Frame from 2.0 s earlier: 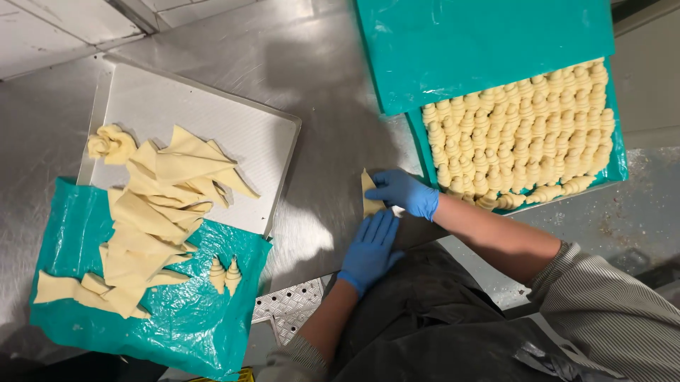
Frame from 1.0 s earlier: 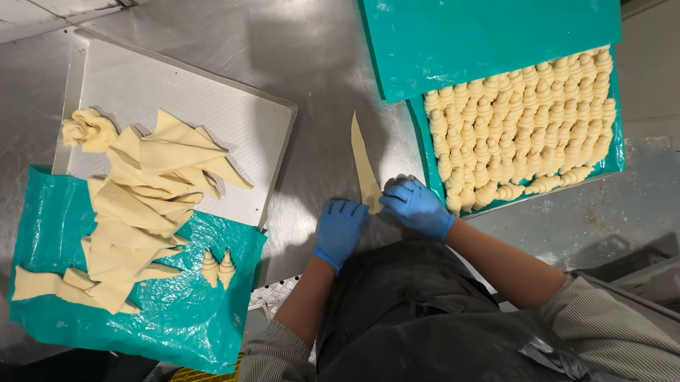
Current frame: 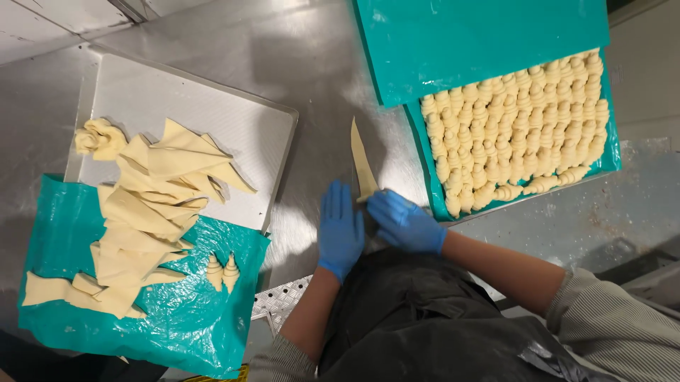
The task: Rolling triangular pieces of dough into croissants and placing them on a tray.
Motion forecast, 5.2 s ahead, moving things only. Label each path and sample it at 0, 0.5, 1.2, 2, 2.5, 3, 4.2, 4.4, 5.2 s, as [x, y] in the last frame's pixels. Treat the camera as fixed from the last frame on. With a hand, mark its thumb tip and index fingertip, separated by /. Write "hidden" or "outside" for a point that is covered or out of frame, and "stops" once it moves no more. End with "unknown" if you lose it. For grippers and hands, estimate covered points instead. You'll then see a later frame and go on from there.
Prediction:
dough triangle rolled into a croissant: [364, 173] [360, 178] [494, 230] outside outside outside outside outside outside
left hand: [360, 214]/[348, 186] [347, 219]/[325, 195] [412, 229]/[413, 206] [493, 196]/[494, 182] [516, 186]/[515, 173] [533, 175]/[532, 161] [409, 207]/[399, 194] [416, 208]/[405, 193] [147, 151]/[135, 148]
right hand: [379, 229]/[369, 200] [368, 180]/[359, 166] [477, 208]/[454, 180] [587, 187]/[539, 163] [596, 176]/[547, 152] [587, 167]/[545, 146] outside outside [532, 95]/[540, 67]

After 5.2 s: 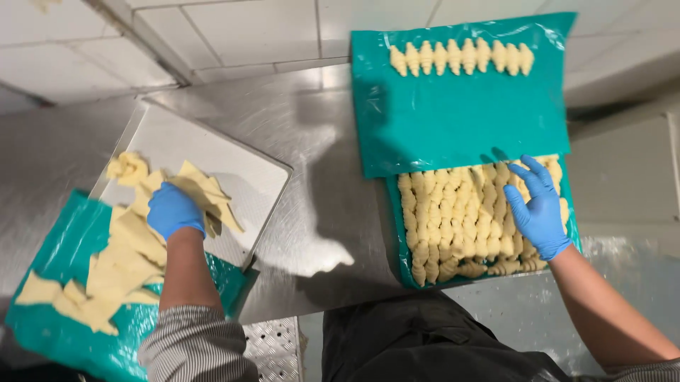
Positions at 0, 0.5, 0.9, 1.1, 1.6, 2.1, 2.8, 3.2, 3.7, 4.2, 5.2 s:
dough triangle rolled into a croissant: [170, 189] [187, 188] [329, 232] [338, 238] [340, 247] [363, 228] [369, 260] [370, 264] [367, 225] [365, 225] [364, 239]
dough triangle rolled into a croissant: hidden hidden [325, 235] [333, 243] [335, 253] [265, 231] [246, 216] stops
left hand: [174, 190]/[164, 186] [204, 192]/[187, 186] [316, 247]/[319, 225] [325, 255]/[327, 229] [345, 269]/[331, 238] [246, 240]/[252, 221] [361, 269]/[368, 261] [353, 280]/[341, 262] [394, 307]/[391, 265] [388, 297]/[391, 266] [359, 285]/[365, 272]
right hand: [504, 190]/[509, 169] [429, 238]/[431, 214] [335, 253]/[332, 225] [348, 267]/[344, 235] [363, 261]/[348, 245] [391, 234]/[384, 223] [378, 251]/[369, 254] [367, 253]/[361, 253] [353, 195]/[354, 197] [353, 183]/[353, 178] [392, 281]/[381, 266]

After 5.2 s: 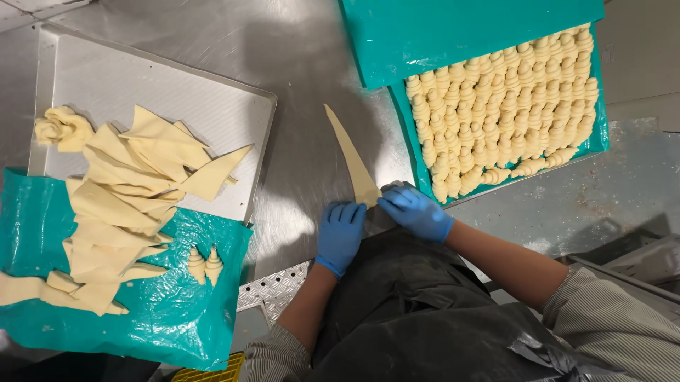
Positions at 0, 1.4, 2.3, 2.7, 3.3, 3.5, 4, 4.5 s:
dough triangle rolled into a croissant: [358, 170] [352, 153] [378, 184] [456, 194] [517, 185] [530, 186] [523, 191] [520, 195]
left hand: [358, 220]/[363, 205] [352, 218]/[337, 192] [367, 198]/[359, 175] [426, 210]/[432, 190] [455, 200]/[457, 185] [465, 198]/[466, 181] [474, 203]/[474, 189] [472, 202]/[470, 189]
right hand: [394, 211]/[380, 198] [365, 214]/[357, 184] [396, 183]/[379, 170] [487, 195]/[458, 170] [554, 194]/[517, 161] [554, 196]/[517, 163] [553, 205]/[508, 167] [544, 200]/[495, 169]

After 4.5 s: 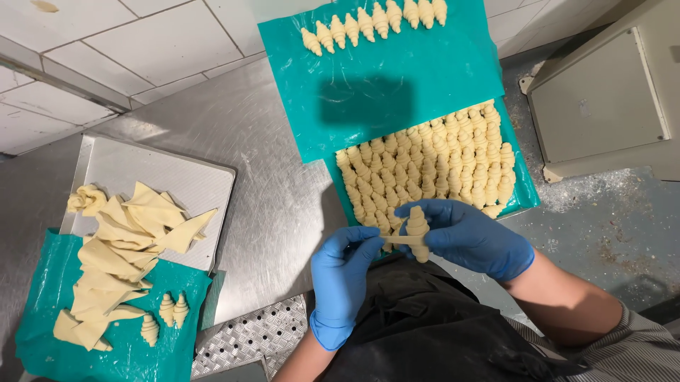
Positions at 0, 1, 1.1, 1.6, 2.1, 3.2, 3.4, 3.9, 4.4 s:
dough triangle rolled into a croissant: [418, 235] [337, 62] [332, 56] [328, 52] [320, 44] [309, 55] stops
dough triangle rolled into a croissant: [185, 232] [185, 232] [185, 232] [185, 232] [185, 232] [190, 235] [196, 240] [286, 235] [252, 269]
flat dough triangle: hidden hidden hidden hidden hidden [200, 238] [202, 243] [300, 234] [275, 259]
left hand: [378, 242]/[377, 232] [315, 214]/[295, 198] [317, 216]/[297, 200] [316, 218]/[298, 201] [316, 217]/[299, 200] [194, 249]/[168, 240] [204, 256]/[191, 251] [305, 263]/[299, 234] [268, 290]/[269, 267]
right hand: [428, 237]/[401, 215] [340, 61]/[341, 51] [332, 57]/[335, 46] [312, 63]/[317, 26] [313, 56]/[319, 35] [404, 152]/[408, 129] [409, 174]/[411, 150] [307, 259]/[297, 237] [286, 277]/[280, 270]

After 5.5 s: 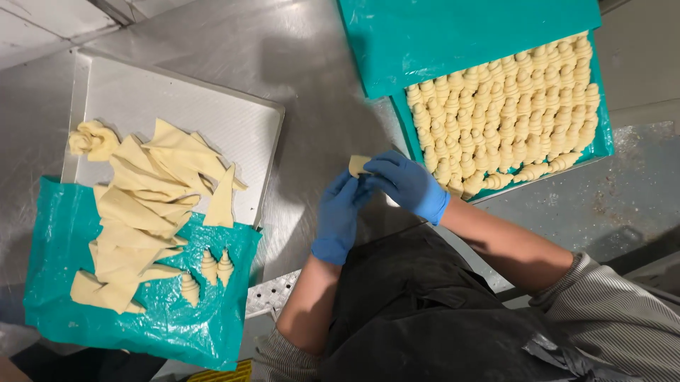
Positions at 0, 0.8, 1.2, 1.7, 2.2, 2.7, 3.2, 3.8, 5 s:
dough triangle rolled into a croissant: [359, 166] [370, 186] [363, 186] [366, 173] [364, 167] [362, 164] [370, 172] [367, 169] [354, 151]
left hand: [353, 183]/[359, 171] [376, 224]/[378, 205] [398, 238]/[390, 203] [400, 238]/[393, 200] [401, 238]/[394, 200] [394, 233]/[390, 199] [379, 212]/[375, 208] [383, 231]/[376, 204] [350, 222]/[329, 199]
right hand: [372, 181]/[368, 169] [394, 220]/[383, 208] [363, 191]/[371, 181] [363, 176]/[357, 159] [336, 110]/[334, 108] [343, 104]/[343, 91] [396, 208]/[389, 199] [390, 228]/[383, 198] [370, 189]/[357, 169]

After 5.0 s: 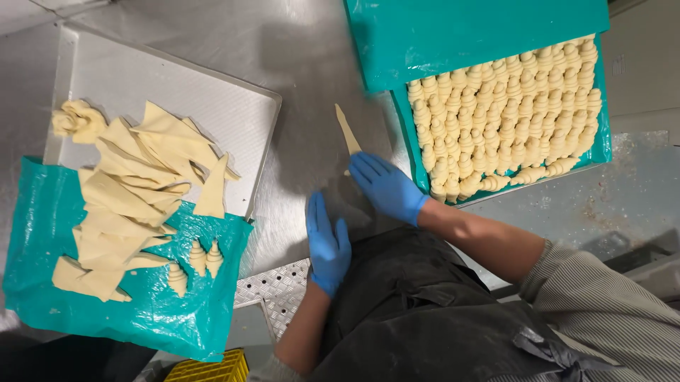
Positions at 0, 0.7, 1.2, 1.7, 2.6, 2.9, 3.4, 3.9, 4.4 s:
dough triangle rolled into a croissant: [352, 146] [427, 194] [457, 206] [468, 199] [472, 201] [460, 195] [448, 45] outside hidden
left hand: [341, 219]/[321, 194] [388, 214]/[394, 198] [415, 220]/[420, 201] [408, 217]/[409, 201] [424, 208]/[428, 196] [430, 201]/[439, 191] [356, 156]/[347, 146] [333, 166]/[324, 150] [331, 160]/[320, 144]
right hand: [365, 187]/[353, 165] [453, 188]/[422, 171] [489, 215]/[448, 189] [494, 205]/[453, 178] [488, 207]/[448, 180] [477, 202]/[442, 177] [457, 55]/[446, 36] outside outside

